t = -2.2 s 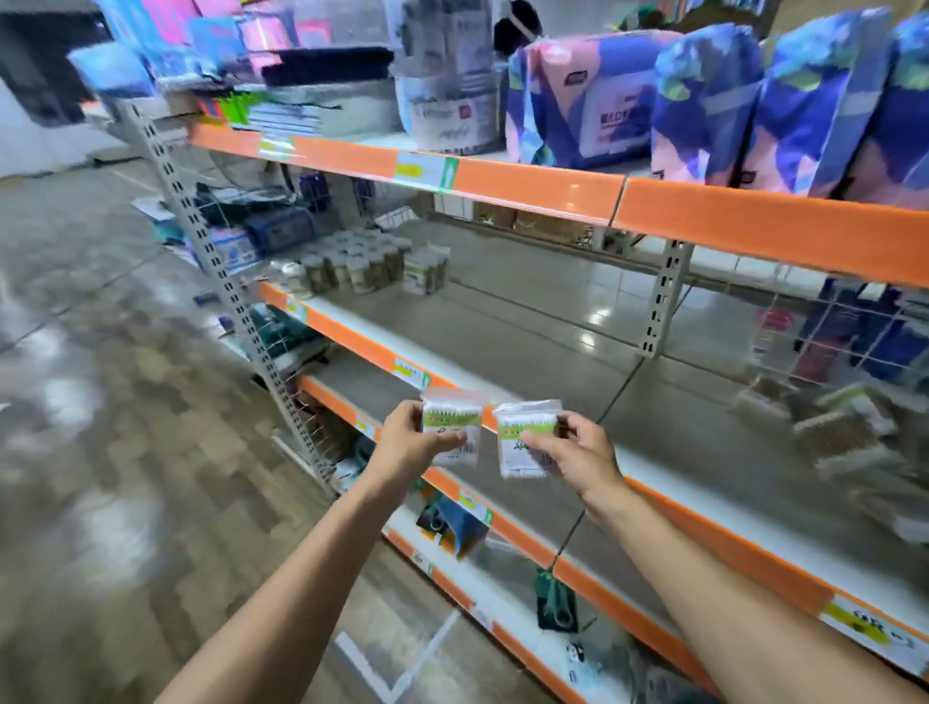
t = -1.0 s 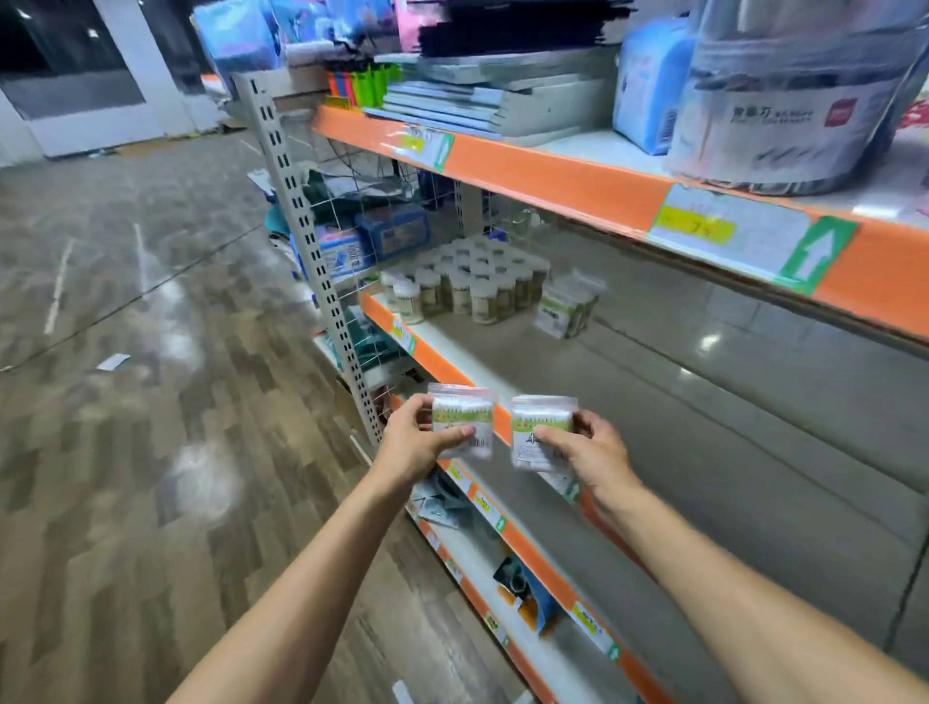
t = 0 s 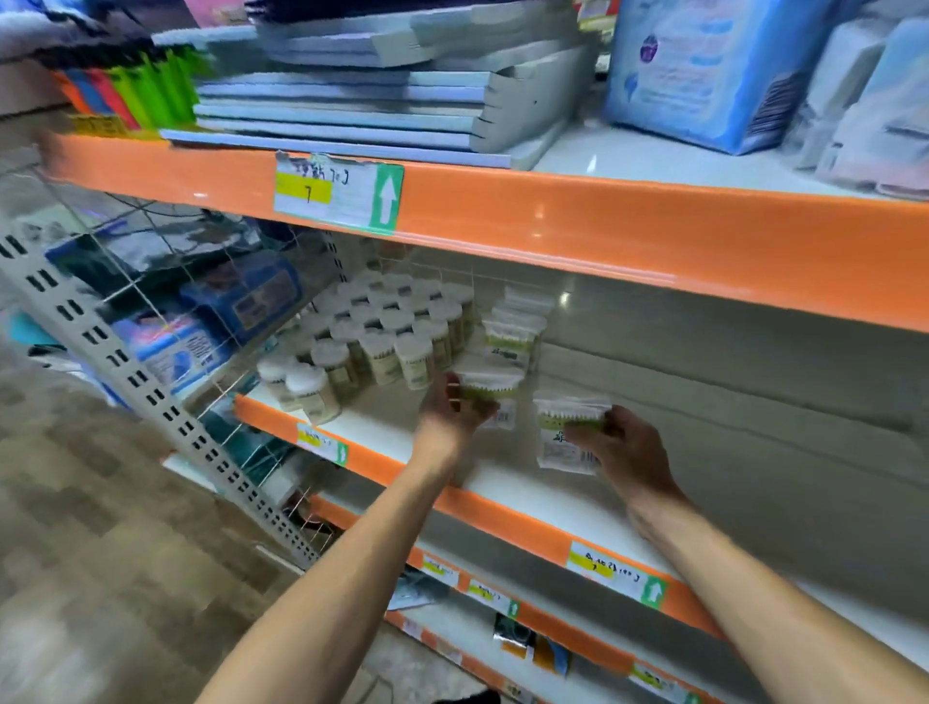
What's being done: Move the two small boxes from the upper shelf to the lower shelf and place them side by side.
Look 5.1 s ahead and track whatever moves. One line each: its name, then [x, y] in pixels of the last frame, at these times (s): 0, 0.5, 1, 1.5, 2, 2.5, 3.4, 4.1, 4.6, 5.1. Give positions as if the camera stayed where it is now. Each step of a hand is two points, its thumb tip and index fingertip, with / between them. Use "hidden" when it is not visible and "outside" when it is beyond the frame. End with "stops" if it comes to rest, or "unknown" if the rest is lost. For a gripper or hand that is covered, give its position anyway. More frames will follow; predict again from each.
cotton swab pack with green label: [489, 396] [500, 369] [503, 358] [504, 360] [493, 357] hidden hidden hidden hidden hidden
cotton swab pack with green label: [569, 434] [560, 408] [560, 409] [552, 397] [529, 377] [501, 373] [497, 374] [497, 374] [497, 374] hidden
left hand: [493, 408]/[465, 390] [502, 375]/[485, 363] [501, 367]/[485, 334] [504, 369]/[483, 340] [486, 377]/[474, 334] [471, 386]/[464, 344] [475, 381]/[473, 341] [628, 460]/[647, 444] [912, 667]/outside outside
right hand: [568, 429]/[575, 428] [560, 406]/[572, 409] [561, 409]/[567, 399] [549, 397]/[563, 391] [523, 381]/[545, 362] [499, 372]/[522, 353] [501, 377]/[543, 358] [661, 485]/[674, 465] outside outside

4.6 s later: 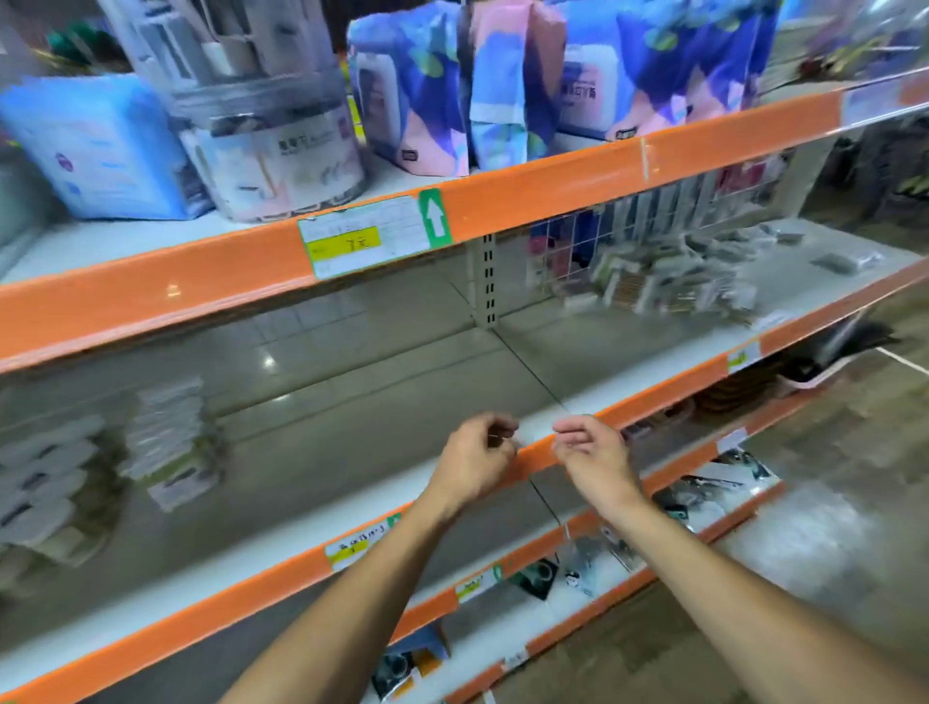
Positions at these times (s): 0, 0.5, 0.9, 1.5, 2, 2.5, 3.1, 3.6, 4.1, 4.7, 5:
cotton swab pack with green label: hidden hidden [717, 325] [717, 325] [717, 325] [717, 325] [703, 320] [700, 291] [693, 307] [654, 340] [624, 370]
cotton swab pack with green label: [843, 263] [843, 263] [843, 263] [843, 263] [843, 263] [843, 263] [830, 261] [832, 241] [804, 259] [771, 271] [741, 301]
left hand: [508, 443]/[514, 430] [674, 435]/[677, 426] [752, 407]/[764, 400] [782, 318]/[773, 309] [801, 297]/[798, 289] [811, 269]/[779, 266] [811, 284]/[765, 266] [795, 233]/[788, 248] [802, 242]/[782, 254] [779, 286]/[762, 291] [762, 315]/[736, 325]
right hand: [558, 450]/[553, 433] [740, 464]/[735, 445] [830, 465]/[832, 446] [878, 368]/[877, 354] [884, 297]/[878, 286] [864, 248]/[863, 238] [842, 267]/[845, 246] [837, 226]/[835, 239] [816, 239]/[797, 261] [784, 271]/[779, 266] [754, 306]/[740, 299]

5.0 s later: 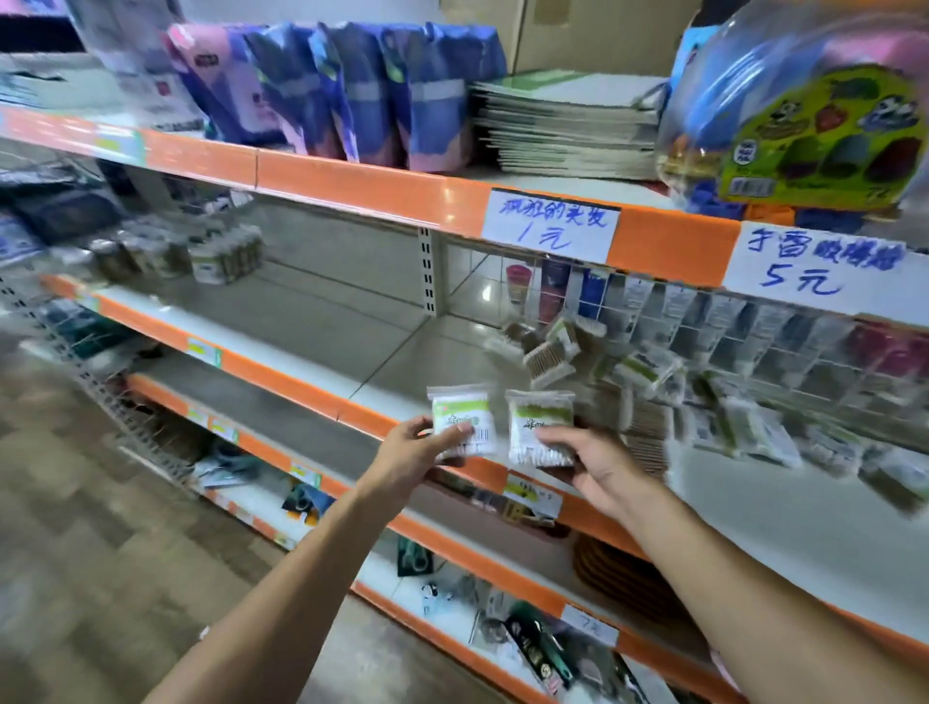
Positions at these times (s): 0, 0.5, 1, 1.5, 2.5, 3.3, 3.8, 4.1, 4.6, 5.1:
cotton swab pack with green label: [463, 421] [321, 427] [185, 451] [94, 434] [147, 313] [190, 274] [201, 269] [197, 261] hidden hidden
cotton swab pack with green label: [540, 428] [376, 421] [248, 432] [169, 406] [190, 306] [206, 290] [198, 283] [183, 279] stops
left hand: [471, 427]/[469, 425] [301, 431]/[299, 430] [154, 459]/[157, 458] [75, 437]/[70, 437] [134, 308]/[131, 310] [177, 277]/[166, 268] [190, 267]/[182, 258] [181, 271]/[180, 264] [153, 280]/[159, 265] [148, 280]/[154, 264]
right hand: [529, 437]/[534, 423] [370, 435]/[373, 417] [243, 447]/[244, 427] [161, 419]/[169, 400] [183, 314]/[186, 304] [199, 293]/[208, 288] [192, 291]/[202, 279] [179, 288]/[190, 276] [180, 280]/[192, 274] [189, 281]/[199, 275]

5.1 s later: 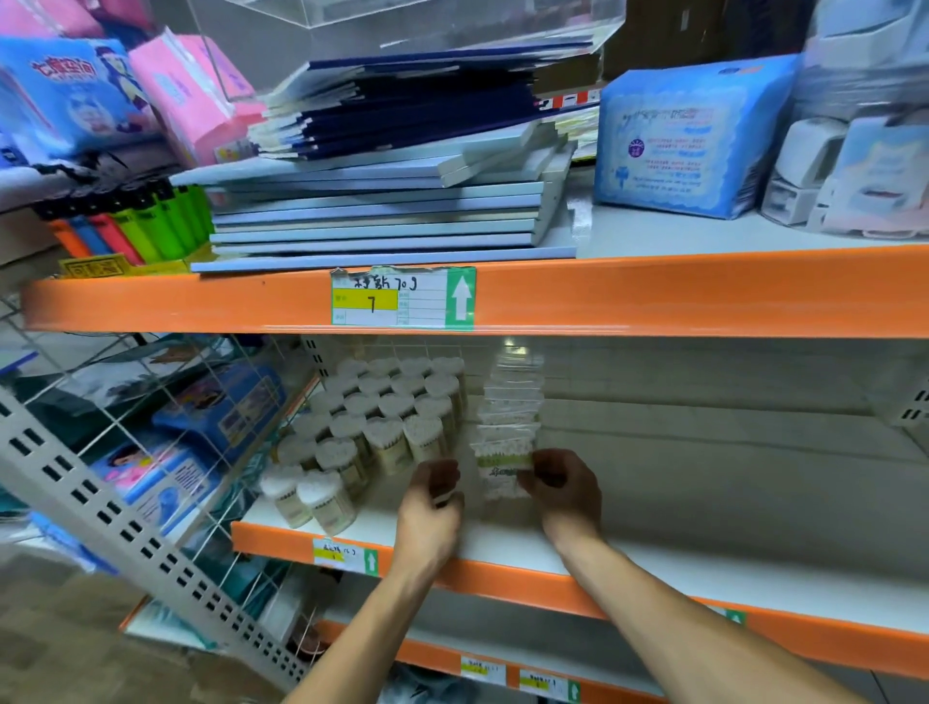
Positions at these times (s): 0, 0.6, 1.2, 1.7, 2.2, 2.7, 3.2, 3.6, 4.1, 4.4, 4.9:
left hand: [458, 495]/[455, 465] [524, 519]/[536, 486] [769, 563]/[803, 554] outside outside outside outside outside outside outside outside
right hand: [519, 476]/[530, 461] [588, 500]/[597, 489] [855, 569]/[861, 558] outside outside outside outside outside outside outside outside

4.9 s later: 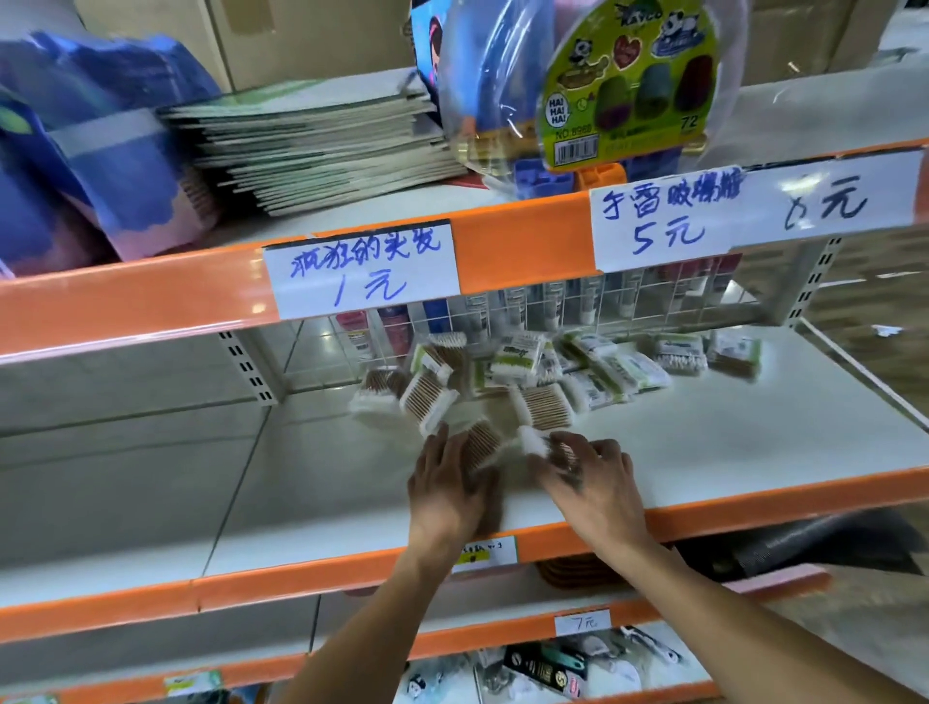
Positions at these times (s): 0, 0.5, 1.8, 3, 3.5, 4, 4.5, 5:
cotton swab pack with green label: [479, 444] [479, 429] [367, 427] outside outside outside outside outside
cotton swab pack with green label: [549, 450] [556, 438] [462, 431] [130, 591] outside outside outside outside
left hand: [494, 467]/[469, 433] [456, 410]/[468, 441] [367, 460]/[351, 454] outside outside outside outside outside
right hand: [532, 463]/[549, 440] [559, 415]/[587, 465] [462, 428]/[470, 405] [119, 585]/[136, 552] outside outside outside outside

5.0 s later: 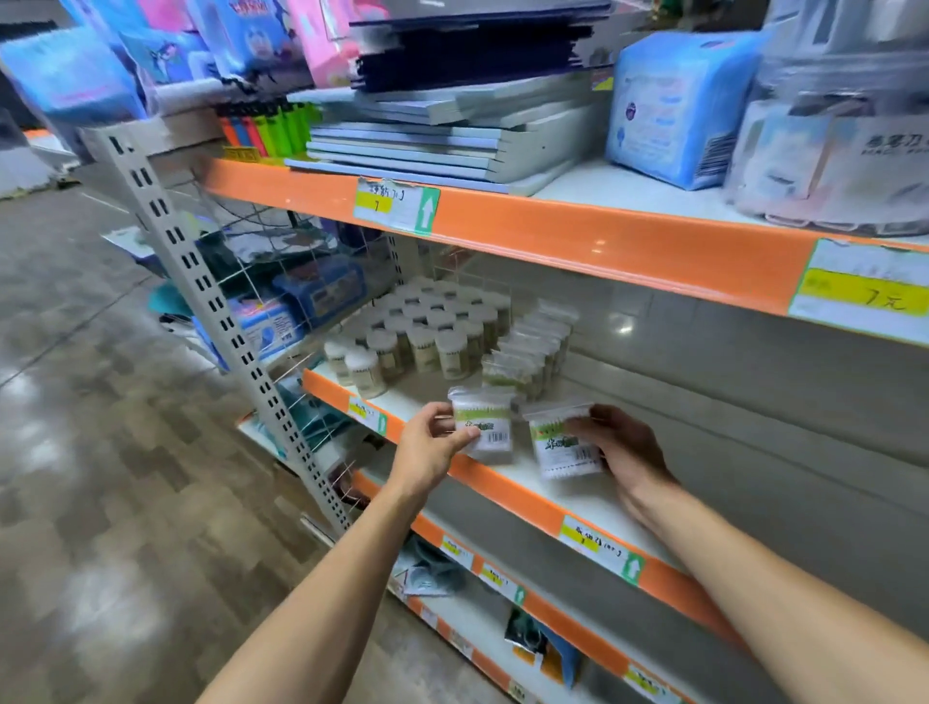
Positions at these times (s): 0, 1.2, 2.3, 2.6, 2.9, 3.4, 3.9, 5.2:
cotton swab pack with green label: [482, 421] [487, 396] hidden hidden hidden hidden hidden hidden
cotton swab pack with green label: [563, 440] [513, 418] [482, 413] [484, 415] [484, 415] [484, 415] [484, 415] hidden
left hand: [476, 432]/[459, 413] [487, 401]/[476, 387] [453, 400]/[458, 380] [450, 396]/[454, 375] [454, 372]/[470, 351] [569, 448]/[598, 436] [815, 651]/[850, 646] outside
right hand: [567, 429]/[570, 414] [522, 416]/[542, 407] [495, 407]/[513, 407] [500, 420]/[523, 413] [521, 432]/[539, 420] [621, 497]/[636, 488] outside unknown

